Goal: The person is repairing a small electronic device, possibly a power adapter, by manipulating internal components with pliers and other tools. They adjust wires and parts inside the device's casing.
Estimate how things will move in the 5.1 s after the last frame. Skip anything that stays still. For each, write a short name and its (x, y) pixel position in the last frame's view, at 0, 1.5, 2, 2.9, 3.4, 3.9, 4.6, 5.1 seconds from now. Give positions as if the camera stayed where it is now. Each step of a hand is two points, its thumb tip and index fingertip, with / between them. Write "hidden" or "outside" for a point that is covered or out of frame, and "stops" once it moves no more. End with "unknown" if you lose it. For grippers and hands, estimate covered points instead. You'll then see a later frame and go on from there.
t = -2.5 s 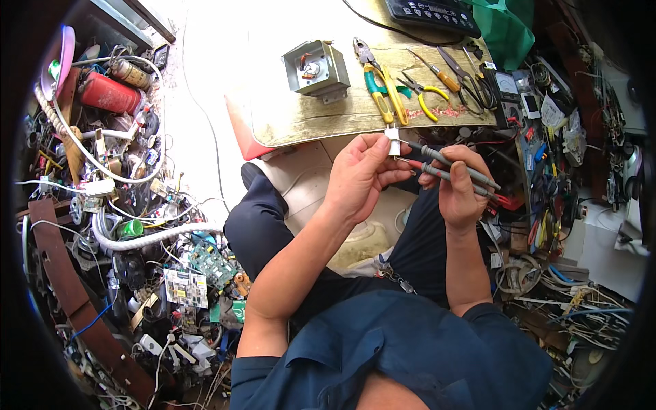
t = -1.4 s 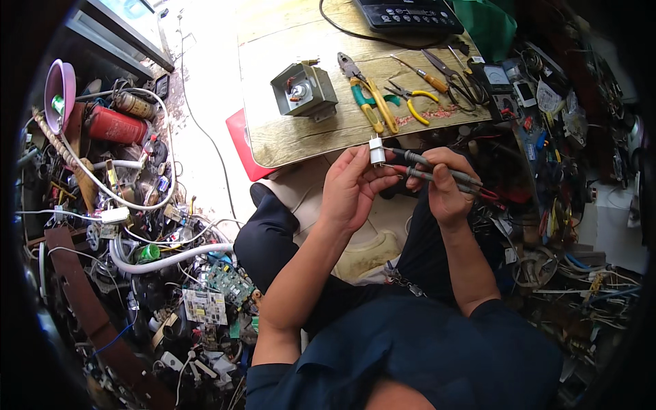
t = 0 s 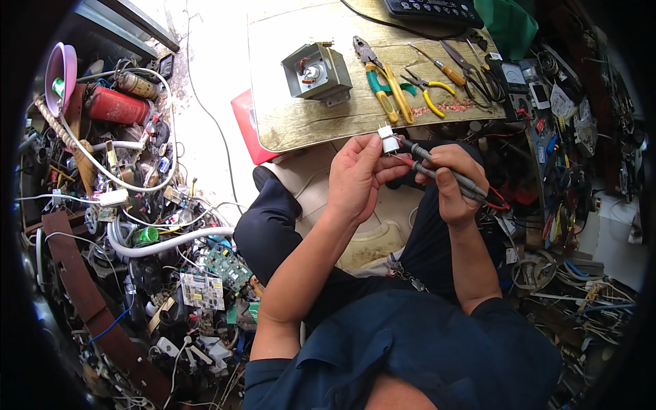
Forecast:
small white terminal connector: (388, 139) (376, 143) (394, 147) (391, 141) (358, 117) (363, 72) (346, 85) (335, 82)
pair of gray multimeter probes: (441, 169) (515, 135) (495, 145) hidden hidden hidden hidden hidden
left hand: (371, 135)/(384, 137) (363, 139)/(370, 136) (381, 144)/(386, 139) (377, 139)/(384, 132) (341, 115)/(347, 112) (348, 81)/(352, 79) (337, 102)/(323, 65) (325, 99)/(316, 74)
right hand: (436, 169)/(432, 158) (533, 117)/(518, 128) (482, 140)/(491, 149) (469, 142)/(469, 122) (365, 116)/(356, 94) (364, 90)/(356, 56) (356, 100)/(341, 69) (343, 96)/(334, 58)

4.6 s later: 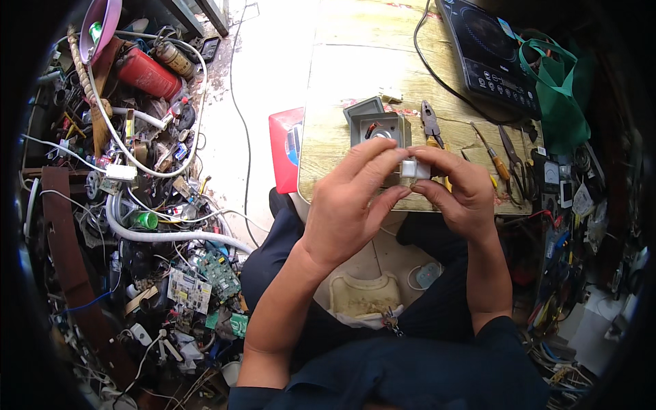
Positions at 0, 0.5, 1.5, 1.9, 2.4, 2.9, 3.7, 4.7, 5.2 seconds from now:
small white terminal connector: (413, 170) (404, 165) (424, 149) (421, 157) (426, 151) (443, 143) (407, 193) (419, 155) (414, 156)
gray metal magnetron box with copper coils: (379, 131) (379, 131) (378, 140) (373, 148) (387, 160) stops
square metal lid: (362, 109) (362, 109) (362, 109) (362, 109) (362, 109) (362, 109) (331, 116) (341, 112) (341, 112)
left hand: (397, 185)/(400, 144) (387, 179)/(390, 153) (361, 167)/(361, 113) (367, 175)/(359, 119) (383, 183)/(380, 129) (356, 150)/(345, 115) (326, 138)/(315, 105) (394, 197)/(387, 123) (391, 193)/(387, 123)
right hand: (416, 185)/(413, 150) (406, 180)/(410, 136) (425, 158)/(425, 132) (422, 166)/(430, 148) (429, 157)/(427, 139) (437, 154)/(438, 124) (406, 203)/(408, 179) (419, 173)/(418, 142) (420, 170)/(413, 141)

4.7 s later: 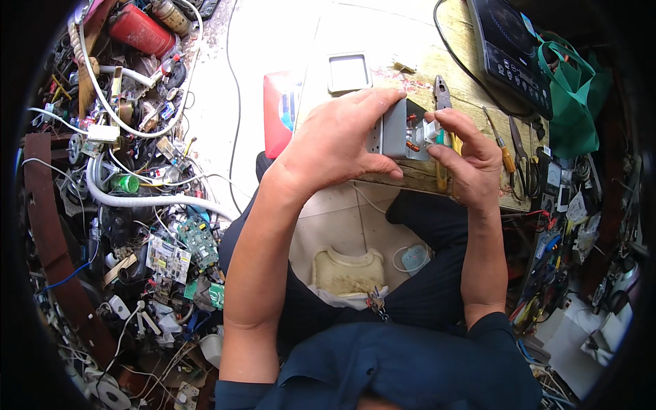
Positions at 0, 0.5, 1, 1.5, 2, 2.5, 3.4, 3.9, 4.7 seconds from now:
small white terminal connector: (430, 131) (425, 132) (419, 135) (417, 135) (416, 132) (417, 134) (404, 137) stops
left hand: (399, 173)/(401, 91) (396, 169)/(402, 91) (394, 170)/(401, 89) (392, 173)/(400, 90) (392, 171)/(401, 89) (392, 172)/(400, 88) (376, 165)/(384, 90) stops
right hand: (428, 151)/(432, 117) (429, 148)/(426, 115) (430, 143)/(420, 120) (428, 146)/(417, 121) (429, 145)/(425, 114) (434, 142)/(422, 117) (417, 150)/(408, 121) (418, 149)/(412, 126) (418, 149)/(414, 126)

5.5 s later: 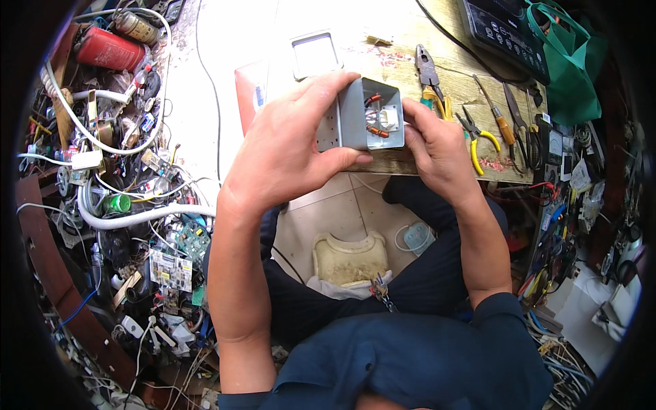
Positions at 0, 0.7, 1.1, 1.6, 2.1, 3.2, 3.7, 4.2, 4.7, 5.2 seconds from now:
left hand: (352, 156)/(347, 74) (373, 164)/(362, 69) (377, 161)/(370, 70) (378, 161)/(369, 72) (377, 161)/(368, 72) (362, 161)/(359, 72) (363, 160)/(358, 72) (362, 160)/(358, 74) (351, 159)/(356, 72) (364, 160)/(369, 67)

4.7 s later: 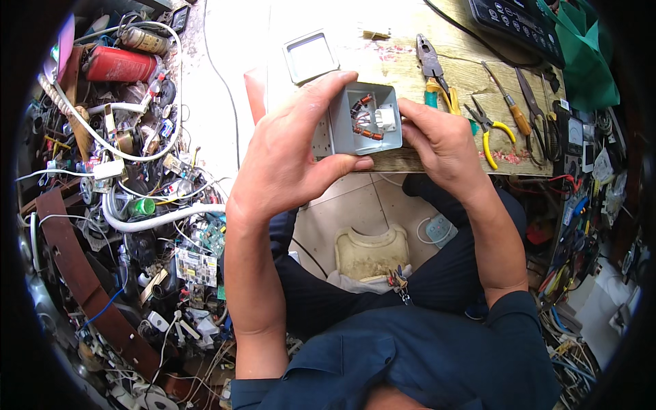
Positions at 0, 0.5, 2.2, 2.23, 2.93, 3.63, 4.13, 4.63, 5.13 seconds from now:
gray metal magnetron box with copper coils: (360, 121) (362, 119) (374, 117) (373, 117) (378, 116) (380, 114) (379, 110) (377, 122) (377, 124)
left hand: (353, 160)/(347, 73) (365, 161)/(357, 67) (368, 157)/(372, 126) (367, 157)/(372, 127) (374, 156)/(376, 126) (377, 154)/(376, 125) (377, 149)/(374, 126) (371, 156)/(374, 129) (373, 151)/(373, 126)
right hand: (400, 130)/(389, 100) (407, 126)/(394, 101) (396, 128)/(403, 133) (395, 126)/(403, 132) (399, 115)/(408, 124) (404, 113)/(415, 119) (406, 114)/(415, 120) (403, 127)/(412, 130) (412, 132)/(398, 107)

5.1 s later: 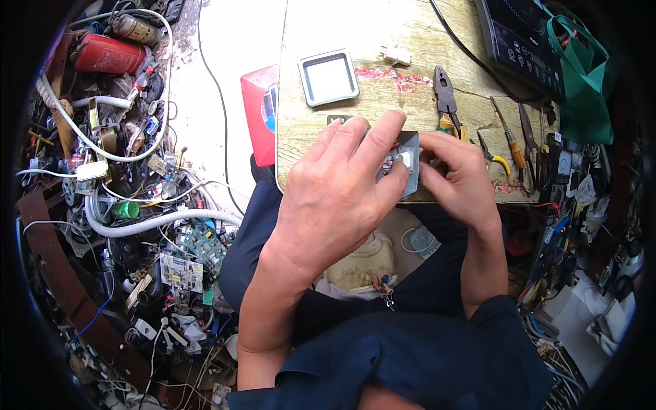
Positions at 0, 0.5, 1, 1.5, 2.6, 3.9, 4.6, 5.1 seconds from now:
small white terminal connector: (406, 160) (408, 156) (410, 147) (410, 146) hidden (403, 148) (397, 154) (398, 142)
gray metal magnetron box with copper coils: (395, 161) (400, 159) (401, 158) (401, 159) (405, 152) (390, 161) (385, 160) (385, 154)
left hand: (388, 187)/(392, 165) (388, 185)/(385, 171) (387, 178)/(384, 166) (386, 177)/(384, 165) (397, 183)/(402, 161) (391, 194)/(399, 101) (383, 193)/(387, 105) (383, 179)/(382, 97)
right hand: (420, 165)/(410, 139) (420, 167)/(407, 141) (420, 164)/(409, 142) (421, 164)/(411, 140) (417, 163)/(406, 140) (418, 160)/(408, 124) (405, 162)/(409, 155) (406, 150)/(411, 150)

